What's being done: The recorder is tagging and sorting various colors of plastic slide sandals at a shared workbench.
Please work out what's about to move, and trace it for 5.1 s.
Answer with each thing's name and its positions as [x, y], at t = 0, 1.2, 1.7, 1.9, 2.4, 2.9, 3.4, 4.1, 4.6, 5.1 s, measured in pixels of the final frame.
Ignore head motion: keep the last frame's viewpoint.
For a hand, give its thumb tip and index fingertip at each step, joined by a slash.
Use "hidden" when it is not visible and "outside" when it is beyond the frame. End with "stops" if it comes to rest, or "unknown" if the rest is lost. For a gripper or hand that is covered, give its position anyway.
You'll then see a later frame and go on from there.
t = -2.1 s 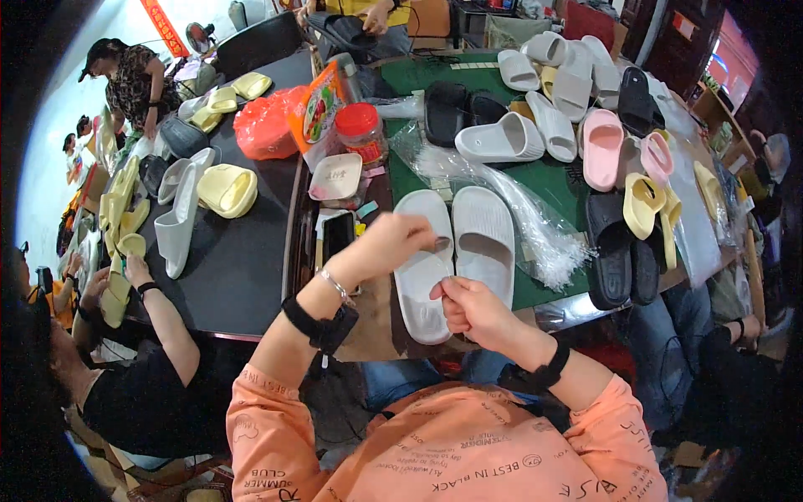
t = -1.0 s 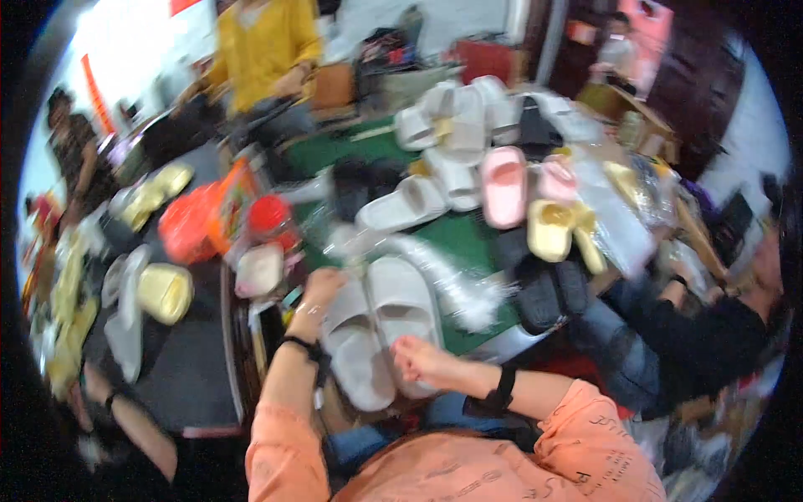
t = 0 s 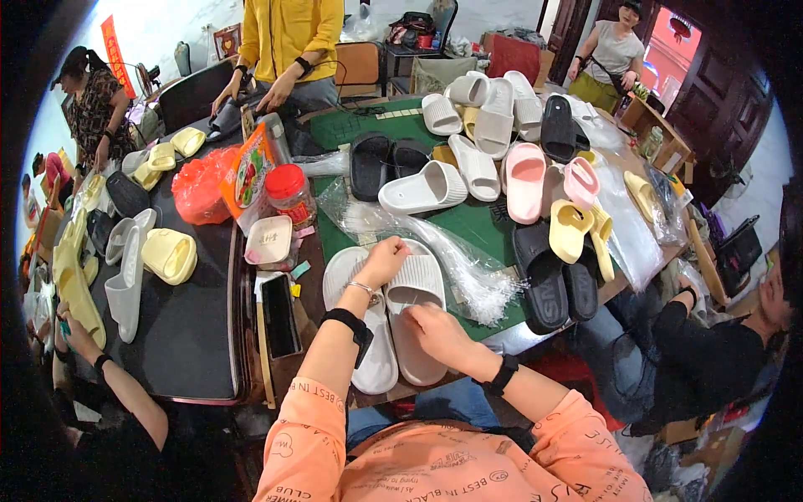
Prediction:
thin clear plastic tag loop: [409, 279] [370, 237] [381, 236] [378, 236] [382, 233] [377, 235] [382, 236] [386, 238] [396, 267] hidden
left hand: [407, 251]/[406, 253] [381, 235]/[382, 236] [378, 236]/[382, 240] [369, 238]/[372, 236] [377, 234]/[383, 231] [374, 238]/[379, 235] [377, 235]/[383, 235] [382, 236]/[383, 239] [382, 232]/[385, 228] [252, 227]/[258, 218]
right hand: [413, 322]/[411, 313] [254, 247]/[250, 208] [385, 244]/[384, 241] [387, 240]/[386, 240] [388, 238]/[387, 241] [382, 239]/[382, 242] [387, 238]/[386, 239] [389, 240]/[390, 245] [410, 306]/[417, 303] [371, 330]/[373, 310]

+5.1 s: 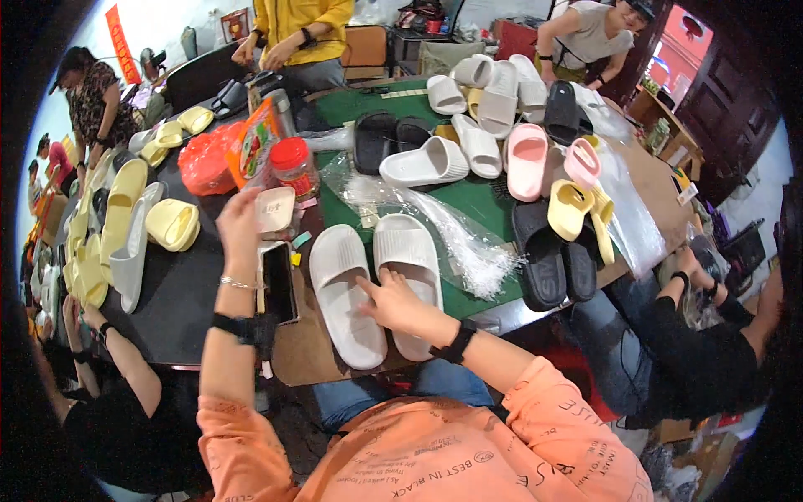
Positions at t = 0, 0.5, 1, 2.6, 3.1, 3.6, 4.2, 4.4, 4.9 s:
white slide sandal: [346, 296] [530, 151] [559, 147] stops
white slide sandal: [409, 279] [575, 198] [588, 181] [599, 183] stops
light grey slide sandal: [133, 248] [133, 248] [130, 258] [373, 215] [390, 265] [393, 272] stops
light grey slide sandal: hidden hidden hidden [134, 205] [134, 205] [134, 205] [134, 205] [135, 200] [121, 188]
left hand: [253, 200]/[259, 191] [158, 262]/[155, 254] [144, 270]/[146, 269] [123, 402]/[111, 375] [88, 417]/[83, 381] [47, 197]/[53, 178] [171, 191]/[167, 192] [175, 202]/[171, 203] [149, 190]/[149, 186]
right hand: [366, 302]/[368, 283] [555, 147]/[563, 133] [576, 151]/[577, 134] [401, 274]/[399, 252] [420, 309]/[418, 287] [426, 305]/[429, 296] [427, 312]/[431, 298] stops

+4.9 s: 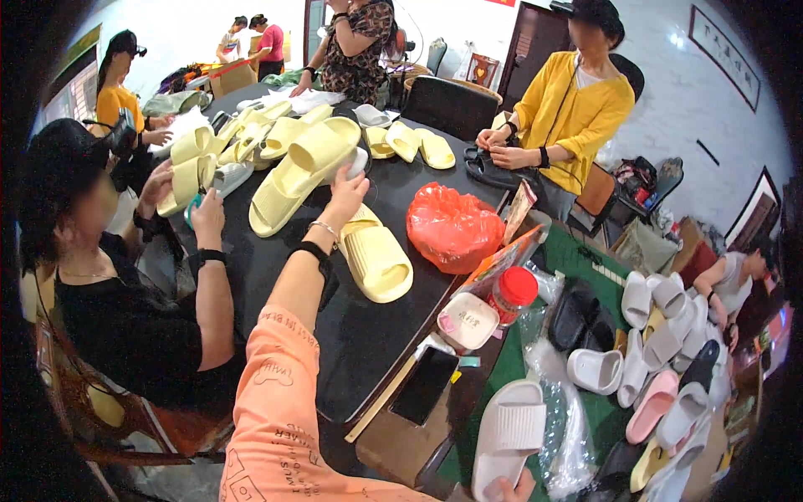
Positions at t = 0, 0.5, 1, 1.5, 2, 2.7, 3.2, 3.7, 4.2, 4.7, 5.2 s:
light grey slide sandal: [509, 439] [516, 440] [654, 466] [511, 465] [501, 448] [495, 436] [501, 433] stops
light grey slide sandal: [351, 163] [506, 219] [555, 469] [552, 465] [539, 462] [529, 455] [537, 456] stops
thin clear plastic tag loop: hidden hidden hidden hidden hidden hidden hidden [560, 497] outside outside [568, 480]
left hand: [367, 181]/[367, 175] [430, 261]/[457, 229] outside [486, 447]/[496, 440] [479, 427]/[488, 416] [466, 419]/[468, 398] [461, 411]/[472, 392] [507, 459]/[526, 442] [497, 451]/[520, 434] [499, 439]/[513, 423] [537, 478]/[544, 470]
right hand: [503, 479]/[512, 470] [512, 477]/[517, 468] [612, 500]/[619, 486] [510, 490]/[503, 486] [540, 475]/[555, 465] [527, 468]/[547, 455] [532, 471]/[554, 459] [563, 499]/[566, 500] unknown

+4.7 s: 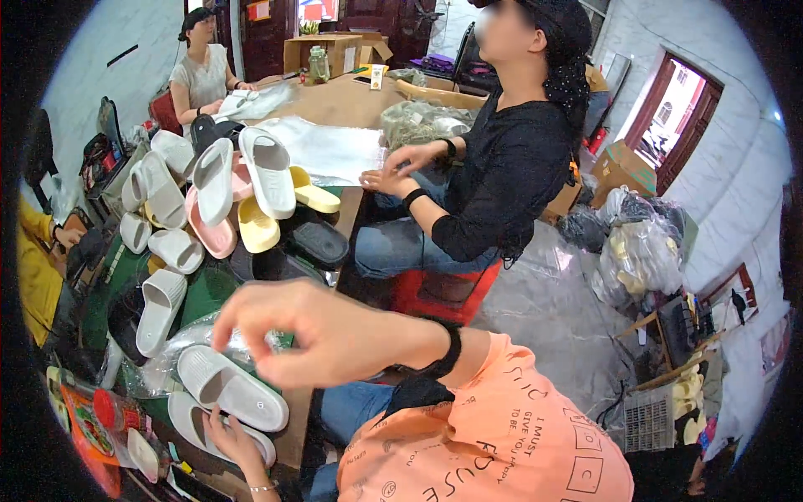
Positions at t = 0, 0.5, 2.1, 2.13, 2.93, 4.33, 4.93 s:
light grey slide sandal: [216, 429] [216, 429] [232, 435] [232, 434] stops
thin clear plastic tag loop: [216, 349] [209, 390] [212, 424] [212, 423] [220, 383] [172, 374] [172, 377]
left hand: [229, 419]/[212, 406] [224, 414]/[219, 400] [185, 402]/[190, 403] [185, 403]/[190, 404] [170, 371]/[169, 360] [168, 376]/[171, 375] [156, 380]/[160, 367]
right hand: [268, 375]/[280, 362] [231, 408]/[231, 398] [208, 423]/[208, 430] [211, 423]/[211, 431] [249, 392]/[237, 390] [177, 375]/[176, 377] [178, 384]/[178, 382]

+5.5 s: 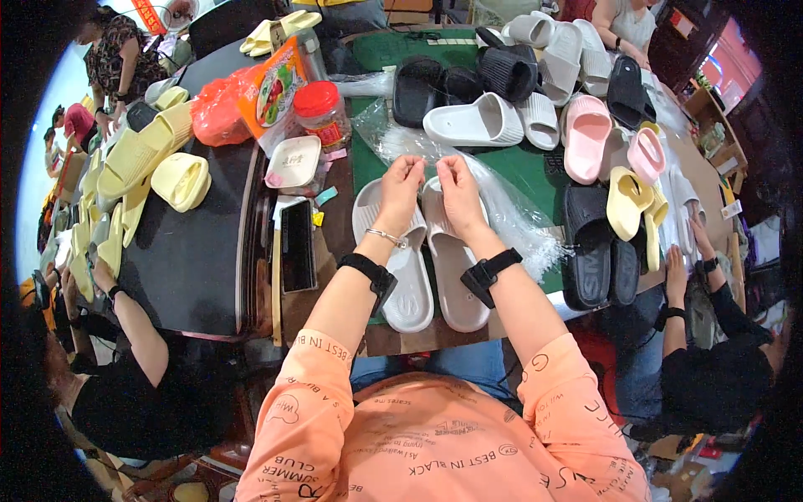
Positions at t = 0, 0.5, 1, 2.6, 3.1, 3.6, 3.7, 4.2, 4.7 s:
thin clear plastic tag loop: [430, 163] [419, 165] [423, 164] [428, 166] [427, 169] [431, 170] [432, 169] [427, 178] [461, 240]
left hand: [420, 166]/[422, 165] [412, 161]/[419, 159] [418, 163]/[423, 161] [424, 164]/[427, 167] [424, 167]/[428, 169] [426, 169]/[430, 169] [427, 167]/[431, 168] [424, 179]/[426, 186] [361, 232]/[340, 193]
right hand: [438, 165]/[439, 168] [428, 174]/[425, 177] [429, 174]/[426, 176] [431, 171]/[429, 174] [430, 173]/[428, 177] [436, 173]/[430, 174] [435, 173]/[430, 174] [431, 179]/[427, 184] [474, 251]/[471, 239]

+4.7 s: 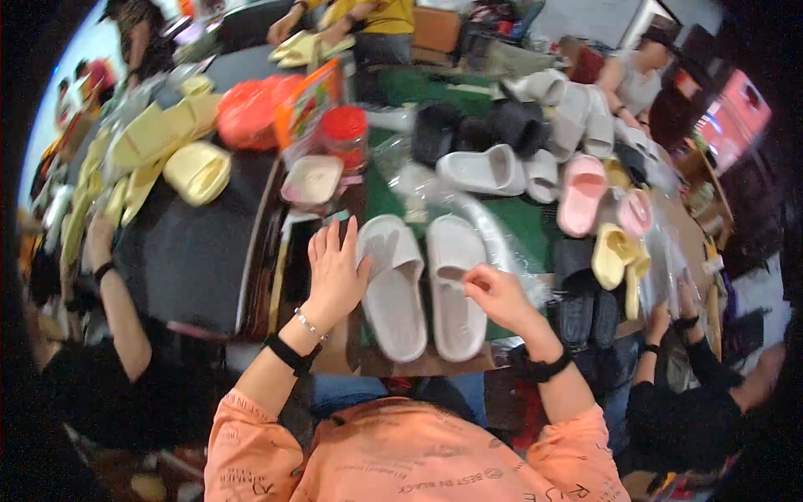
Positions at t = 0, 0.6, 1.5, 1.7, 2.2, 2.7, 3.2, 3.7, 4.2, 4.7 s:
light grey slide sandal: [393, 287] [399, 291] [705, 235] [698, 215] [625, 184] [640, 188] stops
light grey slide sandal: [457, 286] [455, 279] [702, 256] [675, 258] hidden hidden hidden hidden hidden hidden
yellow slide sandal: [197, 171] [197, 171] [197, 171] [197, 171] [197, 171] [197, 171] [184, 184] [216, 218] [424, 285] [474, 274]
yellow slide sandal: [202, 183] [202, 183] [202, 183] [202, 183] [202, 183] [202, 183] [186, 199] [216, 239] [496, 206] [596, 249]
left hand: [365, 260]/[351, 220] [356, 334]/[352, 313] [347, 334]/[345, 315] [345, 334]/[343, 314] [353, 330]/[349, 311] [214, 193]/[206, 197] [181, 207]/[184, 200] [189, 275]/[199, 252] [361, 318]/[382, 289] [391, 317]/[405, 303]
right hand: [468, 289]/[465, 279] [432, 304]/[442, 268] [707, 254]/[715, 231] [702, 221]/[703, 214] [634, 196]/[634, 192] [647, 223]/[657, 213] [609, 227]/[614, 209] [456, 274]/[452, 243] [490, 280]/[424, 246] [559, 273]/[546, 245]

